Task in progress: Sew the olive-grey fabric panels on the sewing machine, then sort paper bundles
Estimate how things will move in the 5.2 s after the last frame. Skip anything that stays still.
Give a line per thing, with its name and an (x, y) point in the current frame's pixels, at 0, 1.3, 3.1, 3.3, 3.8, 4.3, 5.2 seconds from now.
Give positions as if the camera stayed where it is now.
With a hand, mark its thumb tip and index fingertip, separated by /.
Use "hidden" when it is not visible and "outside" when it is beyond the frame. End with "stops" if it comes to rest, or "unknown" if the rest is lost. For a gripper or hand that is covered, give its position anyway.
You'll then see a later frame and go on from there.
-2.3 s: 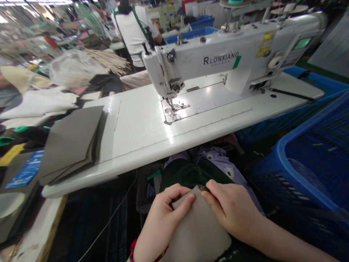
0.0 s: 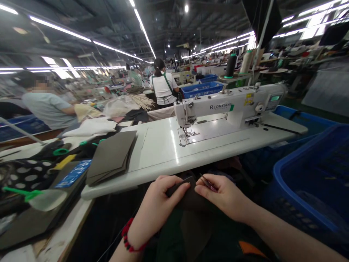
olive-grey fabric panel: (192, 204) (194, 208) (146, 168) (149, 174) (172, 186) (173, 187) (174, 189)
pink-handled thread snips: (208, 183) (205, 185) hidden hidden (199, 172) (197, 170) (205, 169)
left hand: (188, 187)/(188, 188) (194, 190)/(195, 197) (130, 141)/(127, 141) (140, 145)/(136, 147) (161, 157)/(157, 157) (162, 159)/(159, 159) (163, 163)/(160, 164)
right hand: (197, 190)/(201, 195) (204, 194)/(206, 194) (269, 196)/(276, 204) (228, 194)/(228, 198) (192, 173)/(195, 173) (193, 173)/(195, 173) (194, 169)/(195, 169)

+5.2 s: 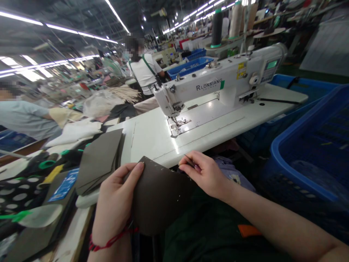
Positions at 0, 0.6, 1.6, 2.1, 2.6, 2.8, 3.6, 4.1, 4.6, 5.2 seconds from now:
olive-grey fabric panel: (160, 195) (164, 195) (173, 195) (179, 194) (181, 196) (183, 194) (168, 153) (173, 153) stops
pink-handled thread snips: (194, 165) (182, 169) (187, 160) (187, 161) (188, 163) (191, 159) (186, 142) (181, 136) (187, 135) (185, 140)
left hand: (144, 167)/(143, 167) (154, 168)/(153, 169) (168, 174)/(167, 177) (173, 177)/(173, 178) (177, 176)/(177, 178) (176, 176)/(176, 178) (159, 132)/(155, 128) (170, 147)/(165, 137) (170, 147)/(165, 137) unknown
right hand: (180, 169)/(182, 167) (178, 170)/(179, 167) (179, 164)/(183, 164) (182, 162)/(186, 166) (183, 167)/(184, 170) (190, 161)/(193, 166) (184, 146)/(184, 145) (181, 138)/(183, 139) (182, 138)/(185, 139) (182, 141)/(186, 141)

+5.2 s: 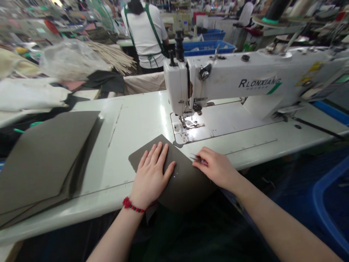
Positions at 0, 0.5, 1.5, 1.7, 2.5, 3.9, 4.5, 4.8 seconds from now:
pink-handled thread snips: (200, 159) (210, 160) (228, 177) (220, 180) (231, 185) (232, 190) (228, 189) (241, 185)
right hand: (196, 161)/(201, 162) (205, 163)/(210, 165) (217, 178)/(221, 176) (216, 182)/(219, 182) (223, 185)/(225, 185) (225, 188)/(224, 188) (228, 189)/(227, 188) (234, 183)/(230, 186)

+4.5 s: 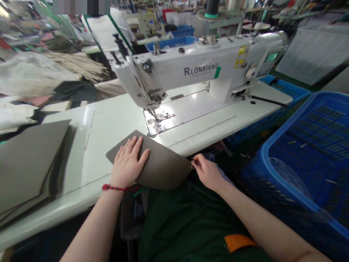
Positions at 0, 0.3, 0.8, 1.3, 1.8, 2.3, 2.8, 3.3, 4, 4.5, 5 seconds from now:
olive-grey fabric panel: (153, 162) (152, 162) (150, 162) (110, 190) (125, 172) (147, 156) (148, 150) (148, 150) (148, 148) (146, 143) (144, 136)
pink-handled thread snips: (196, 163) (207, 158) (211, 163) hidden hidden hidden hidden hidden hidden hidden hidden
right hand: (195, 163)/(195, 163) (201, 157)/(199, 161) (199, 166)/(205, 172) (176, 165)/(166, 153) (157, 133)/(141, 127) (167, 130)/(156, 122) stops

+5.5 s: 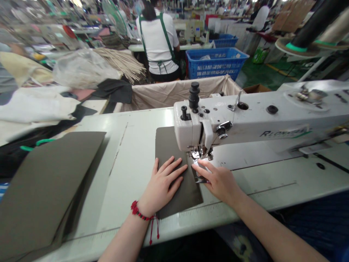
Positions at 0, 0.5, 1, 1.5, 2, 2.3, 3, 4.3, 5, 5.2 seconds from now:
olive-grey fabric panel: (176, 166) (172, 151) (168, 141) (167, 135) (167, 134) (167, 135) (160, 155) outside outside (159, 217)
pink-handled thread snips: hidden hidden hidden hidden hidden hidden (218, 223) (233, 213) (280, 225) (270, 248)
left hand: (180, 179)/(188, 167) (181, 180)/(189, 168) (183, 179)/(188, 166) (183, 171)/(185, 155) (182, 170)/(185, 155) (182, 170)/(186, 155) (174, 202)/(173, 181) outside/(83, 254) unknown
right hand: (204, 177)/(194, 165) (206, 178)/(193, 166) (207, 178)/(194, 166) (207, 179)/(194, 166) (207, 179)/(194, 166) (207, 179)/(194, 166) (212, 214)/(207, 210) (214, 230)/(215, 221) (265, 247)/(250, 231) (254, 252)/(248, 249)

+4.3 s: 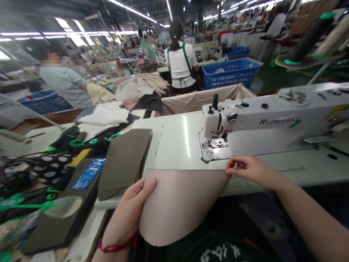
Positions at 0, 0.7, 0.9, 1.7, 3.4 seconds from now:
olive-grey fabric panel: (180, 202) (195, 185) (194, 169) (196, 171) (201, 171)
pink-handled thread snips: (239, 164) (272, 162) (268, 178) (261, 210) (246, 179)
right hand: (227, 171)/(228, 172) (255, 172)/(249, 171) (251, 181)/(248, 183) (246, 209)/(249, 212) (239, 184)/(238, 181)

